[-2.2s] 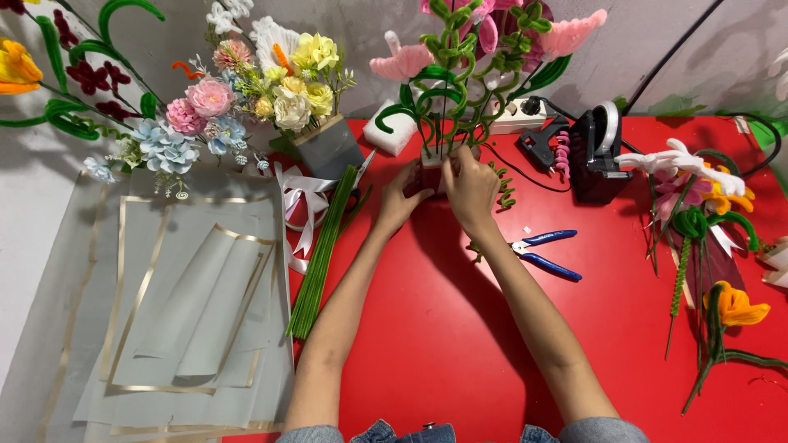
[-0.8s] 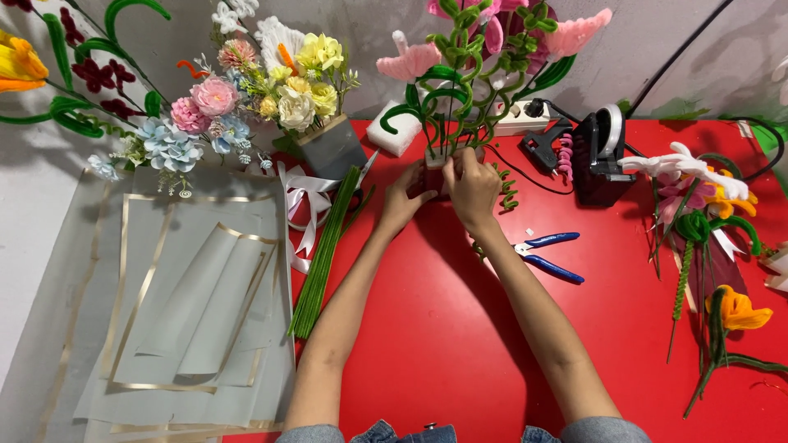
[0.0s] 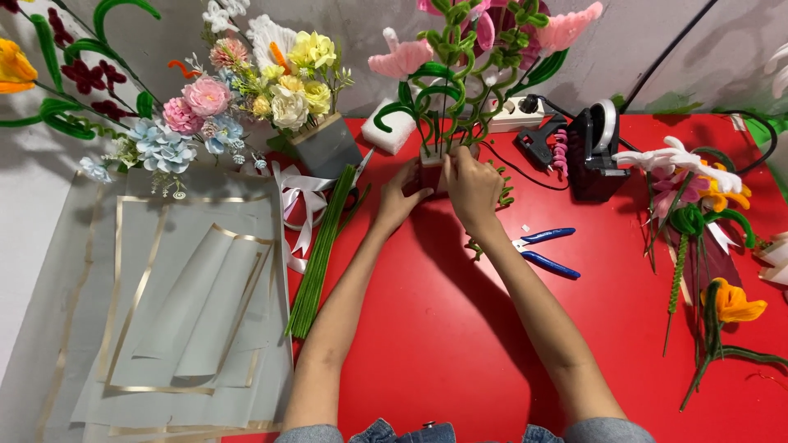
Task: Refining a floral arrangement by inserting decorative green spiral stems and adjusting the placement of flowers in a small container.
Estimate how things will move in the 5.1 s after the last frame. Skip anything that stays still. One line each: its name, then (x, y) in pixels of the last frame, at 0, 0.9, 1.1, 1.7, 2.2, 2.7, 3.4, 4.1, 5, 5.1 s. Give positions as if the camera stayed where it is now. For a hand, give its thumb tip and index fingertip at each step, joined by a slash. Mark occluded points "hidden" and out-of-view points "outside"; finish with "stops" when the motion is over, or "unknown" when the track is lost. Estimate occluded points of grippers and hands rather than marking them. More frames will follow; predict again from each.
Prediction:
left hand: (438, 189)/(417, 156) (433, 192)/(419, 159) (433, 192)/(420, 159) (433, 192)/(420, 159) (437, 189)/(418, 159) (433, 186)/(417, 158) (442, 200)/(418, 161) (439, 191)/(410, 143) (432, 185)/(414, 137) (432, 178)/(416, 134)
right hand: (451, 156)/(455, 161) (467, 83)/(459, 66) (464, 85)/(456, 66) (482, 79)/(479, 64) (513, 155)/(490, 158) (492, 164)/(487, 156) (453, 178)/(462, 163) (454, 190)/(458, 153) (459, 165)/(476, 141) (459, 162)/(476, 136)

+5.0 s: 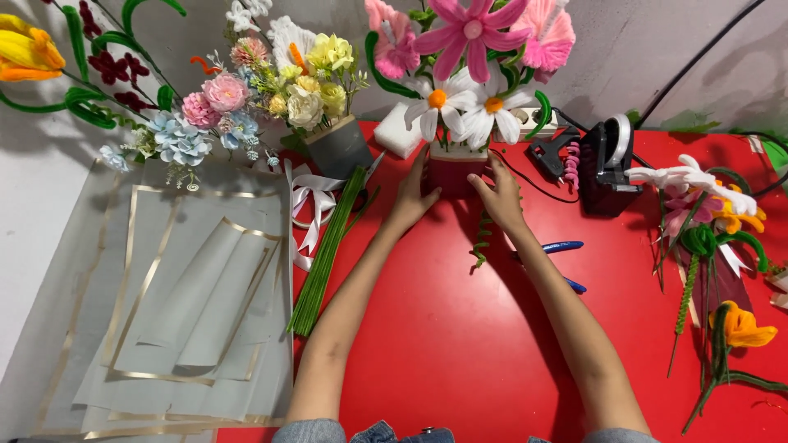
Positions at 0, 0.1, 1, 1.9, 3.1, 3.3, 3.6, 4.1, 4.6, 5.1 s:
maroon pot of pipe-cleaner flowers: (456, 171) (456, 169) (459, 145) (460, 146) (460, 146) (460, 146) (460, 146) (460, 146) (460, 146) (460, 158)
green spiral stem: (481, 240) (481, 240) (481, 240) (485, 232) (454, 227) (454, 227) (447, 231) (457, 227) (495, 169) (505, 132)
left hand: (441, 191)/(427, 142) (442, 184)/(429, 139) (446, 166)/(432, 134) (449, 167)/(423, 126) (439, 205)/(443, 193) (439, 206)/(438, 185) (439, 207)/(443, 190) (442, 202)/(445, 196) (456, 160)/(422, 132) (456, 176)/(438, 139)
right hand: (470, 172)/(488, 149) (470, 169)/(489, 144) (475, 145)/(492, 125) (478, 259)/(494, 262) (467, 252)/(469, 260) (467, 253)/(469, 260) (470, 254)/(470, 260) (470, 252)/(470, 255) (474, 176)/(477, 177) (487, 132)/(483, 130)

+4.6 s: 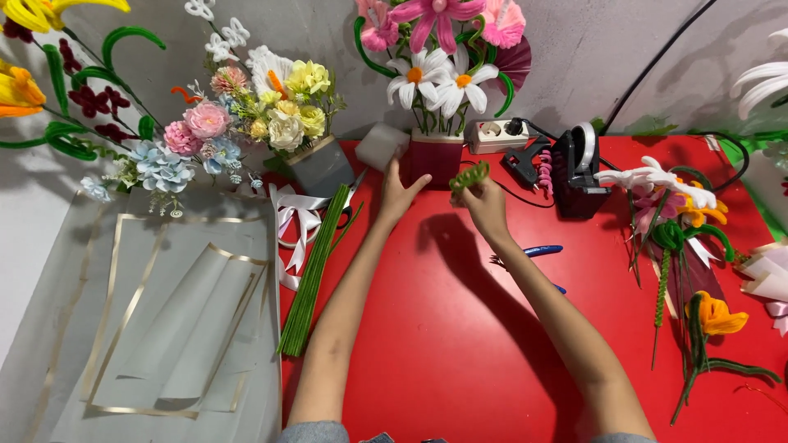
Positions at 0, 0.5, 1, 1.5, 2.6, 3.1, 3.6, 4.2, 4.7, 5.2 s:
maroon pot of pipe-cleaner flowers: (435, 159) (436, 170) (437, 185) stops
green spiral stem: (469, 177) (477, 143) (475, 161) (475, 171) (482, 159) stops
left hand: (431, 171)/(398, 146) (434, 187)/(413, 153) (432, 204)/(410, 169) stops
right hand: (450, 185)/(452, 186) (459, 143)/(455, 141) (461, 162)/(461, 162) (464, 167)/(461, 166) (466, 168)/(465, 178) (461, 174)/(460, 172) (458, 171)/(462, 182) (458, 176)/(465, 176) (457, 175)/(461, 176) (461, 173)/(462, 170)

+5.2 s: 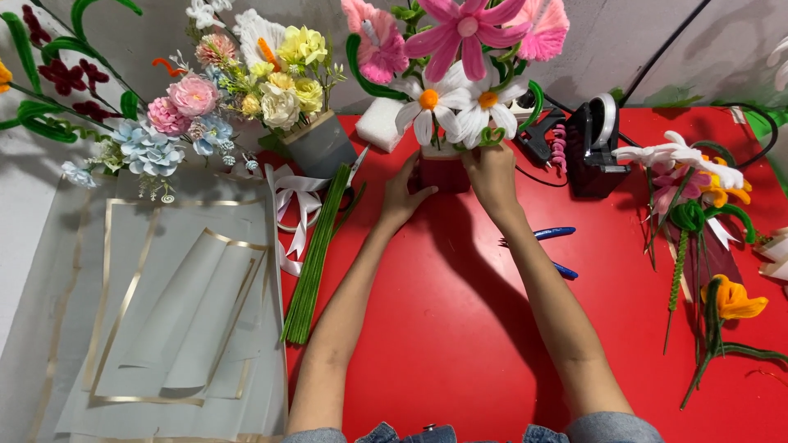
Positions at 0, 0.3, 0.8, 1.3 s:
right hand: (471, 151)/(472, 147) (462, 155)/(470, 150) (466, 155)/(469, 158) (493, 141)/(505, 128)

